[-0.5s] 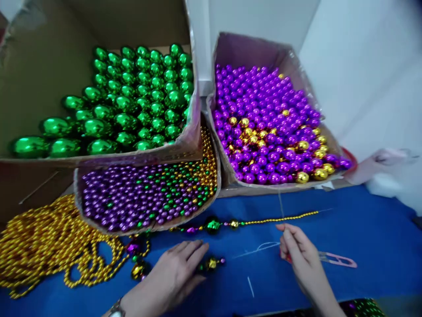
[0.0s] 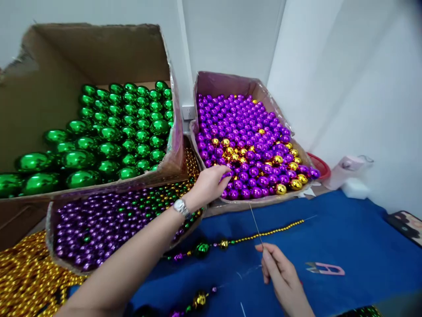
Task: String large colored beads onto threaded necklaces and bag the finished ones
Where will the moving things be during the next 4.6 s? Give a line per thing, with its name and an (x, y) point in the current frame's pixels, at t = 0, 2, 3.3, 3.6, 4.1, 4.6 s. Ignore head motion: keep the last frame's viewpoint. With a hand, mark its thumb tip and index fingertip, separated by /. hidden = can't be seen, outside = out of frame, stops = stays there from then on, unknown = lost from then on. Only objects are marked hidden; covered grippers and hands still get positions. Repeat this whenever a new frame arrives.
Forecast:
large shiny green bead: (159, 128) (177, 222) (202, 243) (203, 243) (202, 245) (217, 257)
long beading needle: (256, 226) (228, 236) (221, 258) (222, 258) (221, 259) (211, 249)
left hand: (230, 178)/(231, 173) (182, 231)/(182, 188) (206, 255)/(204, 227) (209, 256)/(204, 228) (207, 254)/(202, 229) (206, 251)/(205, 226)
right hand: (264, 249)/(256, 246) (240, 265)/(233, 261) (237, 270)/(228, 264) (238, 274)/(229, 268) (236, 274)/(227, 269) (235, 272)/(227, 272)

